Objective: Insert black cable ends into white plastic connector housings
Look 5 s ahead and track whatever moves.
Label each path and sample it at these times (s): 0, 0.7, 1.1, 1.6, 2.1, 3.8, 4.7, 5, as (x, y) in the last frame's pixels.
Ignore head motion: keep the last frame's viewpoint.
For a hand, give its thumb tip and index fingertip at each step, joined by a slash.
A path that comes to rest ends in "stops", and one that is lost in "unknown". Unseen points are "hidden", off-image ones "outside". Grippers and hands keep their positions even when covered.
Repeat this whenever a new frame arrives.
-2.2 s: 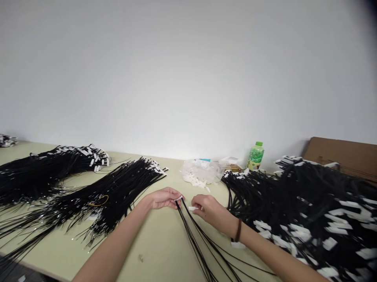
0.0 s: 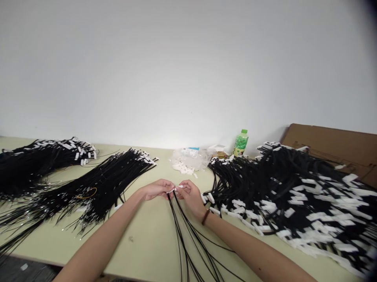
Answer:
black wire harness with white connector: (188, 239) (194, 257) (194, 259) (191, 254) (187, 249) (187, 243) stops
right hand: (177, 188)/(180, 187) (177, 189)/(179, 186) (177, 189)/(178, 185) (177, 189)/(178, 185) (178, 188)/(179, 181) (225, 167)/(222, 165) (197, 191)/(196, 192) (197, 192)/(196, 192)

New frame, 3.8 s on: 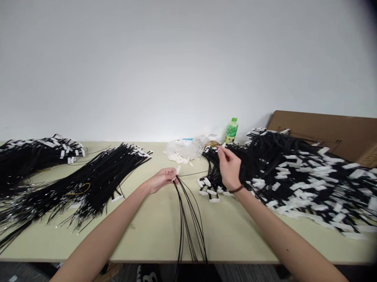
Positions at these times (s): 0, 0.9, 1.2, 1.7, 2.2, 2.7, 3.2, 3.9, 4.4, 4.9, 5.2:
right hand: (219, 150)/(217, 148) (194, 175)/(193, 176) (194, 175)/(193, 176) (193, 176)/(192, 176) (194, 174)/(192, 176) (194, 174)/(192, 176) (193, 175)/(192, 178) (191, 177)/(191, 180) (190, 178)/(190, 181) stops

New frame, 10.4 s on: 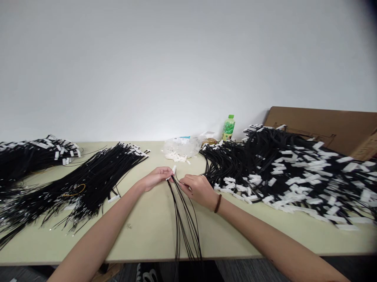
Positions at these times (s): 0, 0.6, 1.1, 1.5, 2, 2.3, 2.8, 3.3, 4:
black wire harness with white connector: (184, 221) (184, 221) (184, 221) (184, 221) (180, 214) (178, 214) (178, 213) (176, 214) (178, 209)
white plastic connector housing: (174, 169) (174, 169) (174, 169) (174, 168) (167, 163) (165, 162) stops
left hand: (174, 173)/(175, 176) (174, 173)/(174, 176) (175, 173)/(175, 177) (174, 173)/(174, 176) (168, 168)/(167, 171) stops
right hand: (182, 184)/(182, 187) (182, 185)/(183, 188) (182, 185)/(183, 188) (183, 181)/(183, 184) (205, 158)/(202, 155) (216, 147)/(213, 147) (204, 141)/(200, 146) (198, 163)/(192, 167) (199, 177)/(197, 177)

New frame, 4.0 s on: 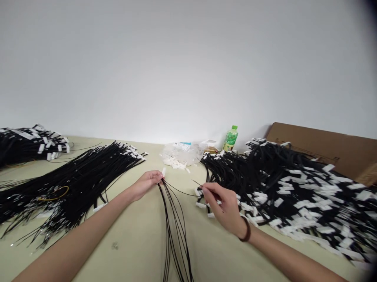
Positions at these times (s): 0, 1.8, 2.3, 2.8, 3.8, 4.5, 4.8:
black wire harness with white connector: (176, 227) (163, 201) (159, 193) (162, 208) (153, 183) (161, 205) (159, 209)
white plastic connector housing: (164, 172) (150, 170) (150, 171) (150, 170) hidden (148, 168) (147, 169)
left hand: (165, 177)/(163, 180) (151, 173)/(152, 180) stops
right hand: (204, 191)/(201, 191) (200, 207)/(194, 200) unknown

